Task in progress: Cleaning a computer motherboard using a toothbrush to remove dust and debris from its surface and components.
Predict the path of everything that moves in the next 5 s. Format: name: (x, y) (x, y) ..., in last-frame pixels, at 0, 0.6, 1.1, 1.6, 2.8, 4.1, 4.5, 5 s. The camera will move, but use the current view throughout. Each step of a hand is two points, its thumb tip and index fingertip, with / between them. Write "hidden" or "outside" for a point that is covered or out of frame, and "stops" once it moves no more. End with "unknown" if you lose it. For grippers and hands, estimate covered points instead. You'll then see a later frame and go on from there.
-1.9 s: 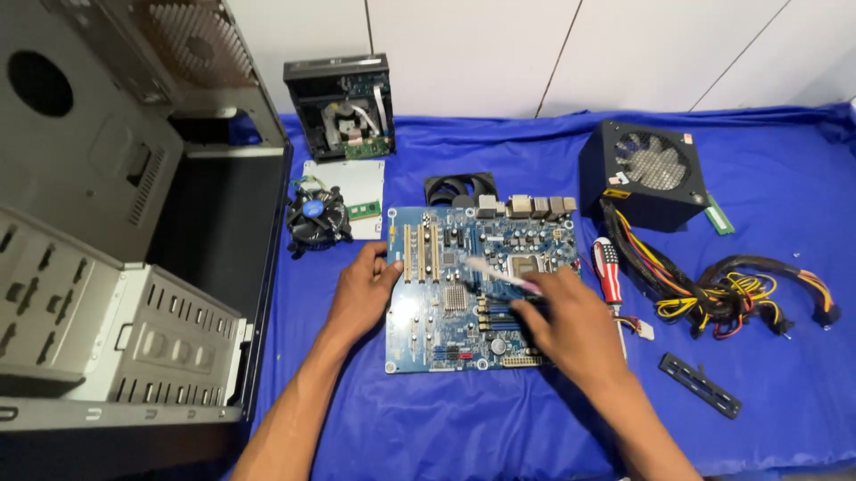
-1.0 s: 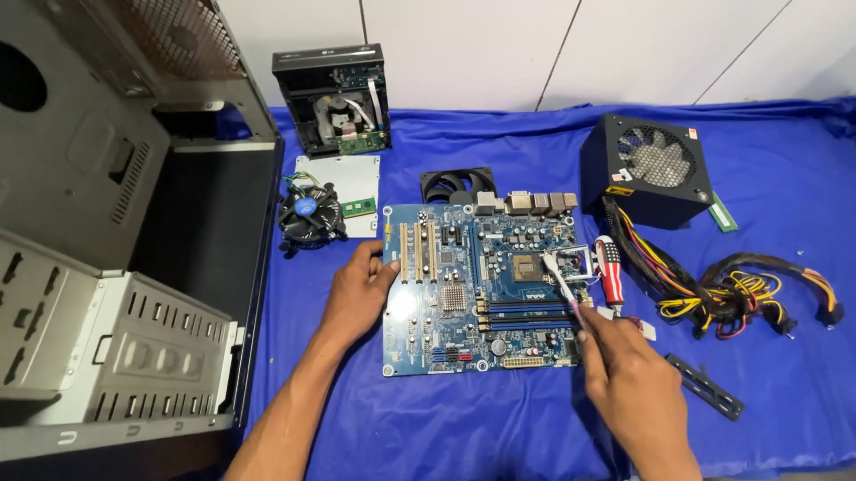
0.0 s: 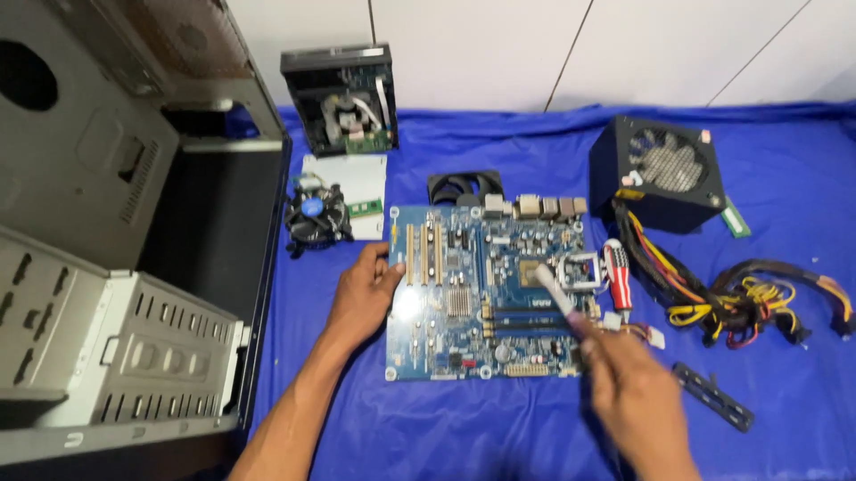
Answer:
white and pink toothbrush: (570, 310) (581, 305) (573, 309) (536, 312) (548, 319) (519, 301) (509, 293) (509, 290)
right hand: (589, 352)/(573, 317) (609, 346)/(592, 308) (603, 344)/(585, 311) (533, 356)/(538, 318) (542, 361)/(550, 324) (515, 340)/(523, 306) (505, 330)/(512, 296) (508, 327)/(511, 295)

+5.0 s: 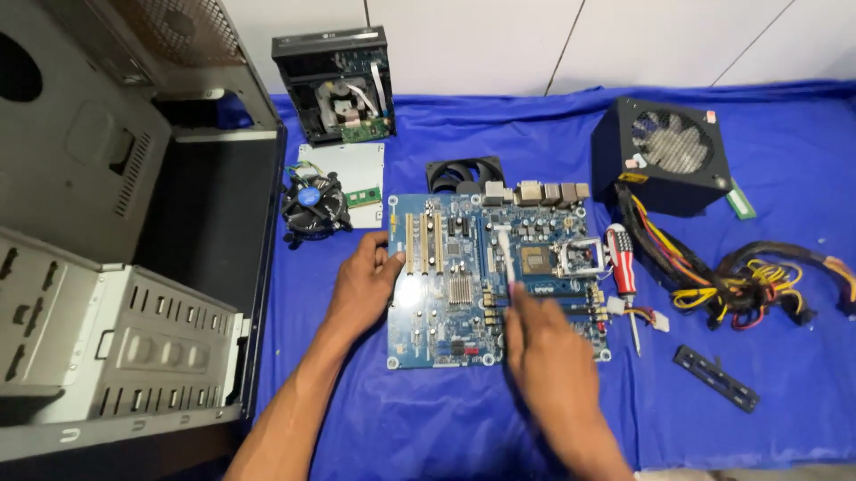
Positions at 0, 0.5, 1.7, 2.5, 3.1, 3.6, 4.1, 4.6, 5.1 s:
white and pink toothbrush: (511, 278) (539, 273) (552, 268) (530, 248) (570, 218) (569, 218) (502, 224) (465, 244) (453, 235)
right hand: (510, 315)/(513, 283) (536, 303)/(544, 278) (549, 294)/(556, 270) (550, 276)/(538, 255) (608, 233)/(581, 212) (599, 232)/(583, 214) (525, 249)/(508, 228) (466, 278)/(467, 264) (453, 263)/(456, 248)

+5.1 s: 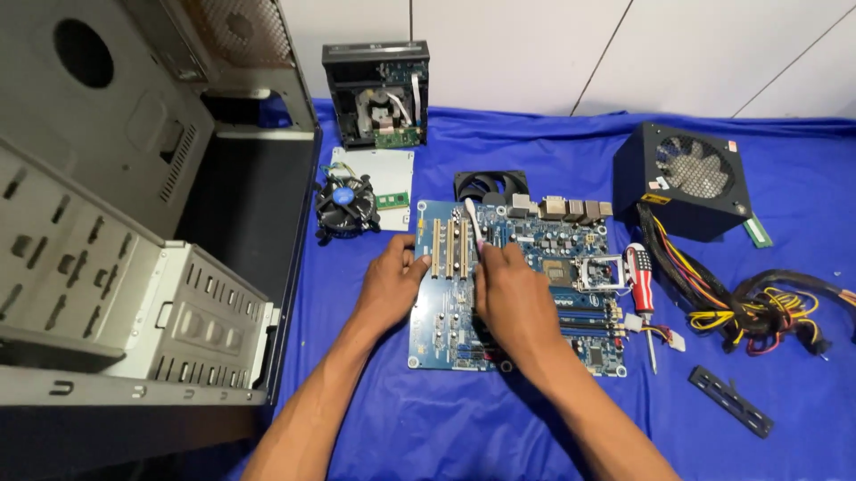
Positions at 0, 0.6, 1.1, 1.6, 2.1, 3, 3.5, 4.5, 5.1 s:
white and pink toothbrush: (480, 242) (502, 219) (470, 262) (500, 256) (492, 243) (488, 283) (521, 264) (503, 227) (509, 247)
right hand: (479, 268)/(481, 254) (523, 226)/(511, 218) (473, 306)/(474, 296) (537, 265)/(515, 254) (517, 254)/(504, 244) (522, 300)/(505, 286) (548, 287)/(533, 270) (530, 246)/(516, 231) (520, 272)/(515, 261)

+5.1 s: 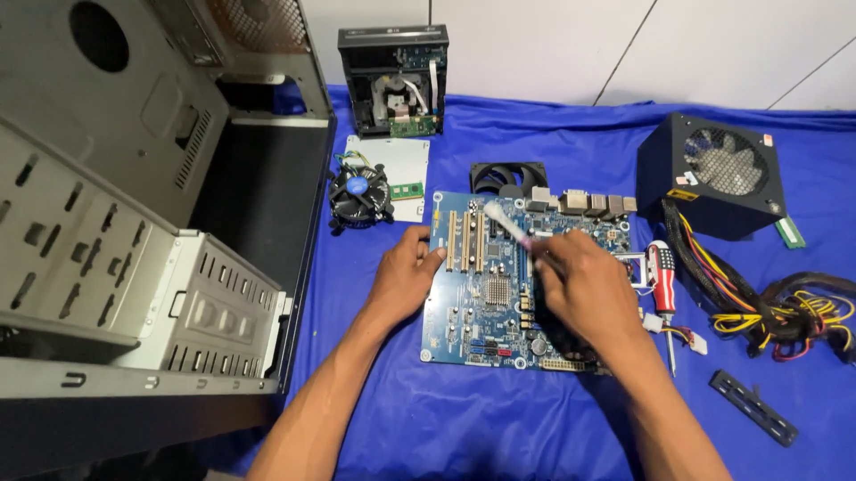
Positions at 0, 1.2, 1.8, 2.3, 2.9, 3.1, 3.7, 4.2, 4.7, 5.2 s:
white and pink toothbrush: (526, 242) (544, 297) (542, 262) (555, 280) (508, 341) (512, 340) (506, 333) (495, 349) (520, 333) (555, 298)
right hand: (537, 268)/(532, 257) (551, 340)/(552, 307) (567, 284)/(549, 270) (578, 300)/(569, 289) (504, 380)/(511, 357) (503, 379)/(514, 361) (490, 367)/(510, 342) (488, 385)/(499, 368) (522, 363)/(521, 339) (583, 324)/(567, 295)

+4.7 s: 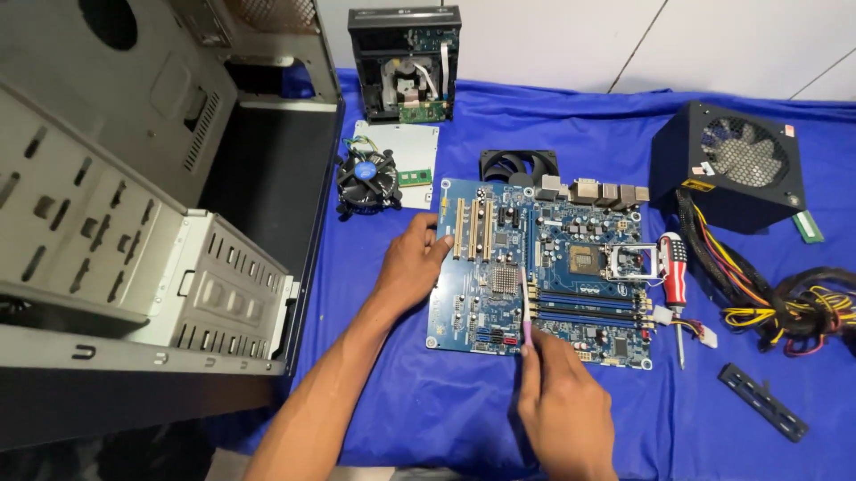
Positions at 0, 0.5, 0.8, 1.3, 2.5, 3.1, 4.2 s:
white and pink toothbrush: (527, 322) (564, 288) (563, 262) (546, 303) (545, 319) (540, 314) (555, 359)
right hand: (528, 352)/(528, 328) (591, 314)/(575, 284) (606, 278)/(576, 256) (583, 327)/(563, 300) (574, 338)/(562, 316) (573, 332)/(556, 310) (586, 380)/(565, 359)

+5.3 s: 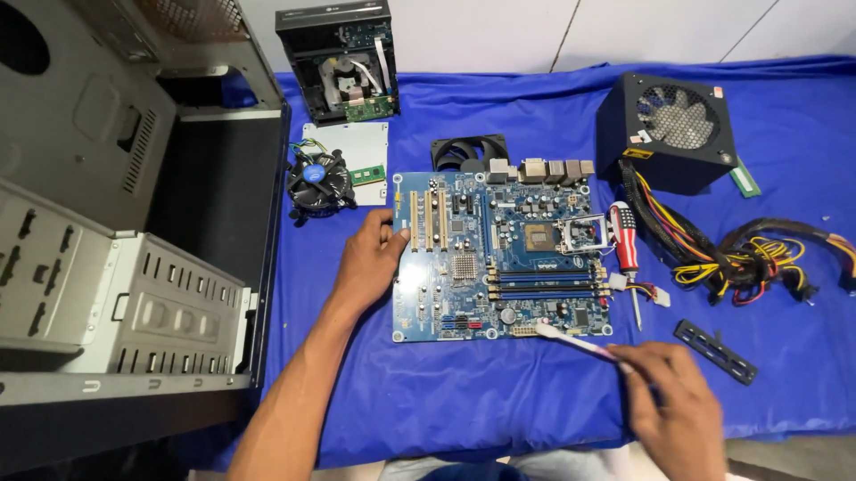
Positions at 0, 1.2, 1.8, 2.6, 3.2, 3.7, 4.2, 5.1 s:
white and pink toothbrush: (598, 351) (575, 330) (638, 314) (601, 324) (608, 318) (599, 323) (590, 347) (568, 304)
right hand: (626, 370)/(610, 351) (603, 352)/(584, 334) (673, 337)/(657, 314) (596, 352)/(608, 327) (605, 346)/(614, 322) (600, 350)/(605, 323) (593, 372)/(595, 352) (594, 330)/(581, 308)

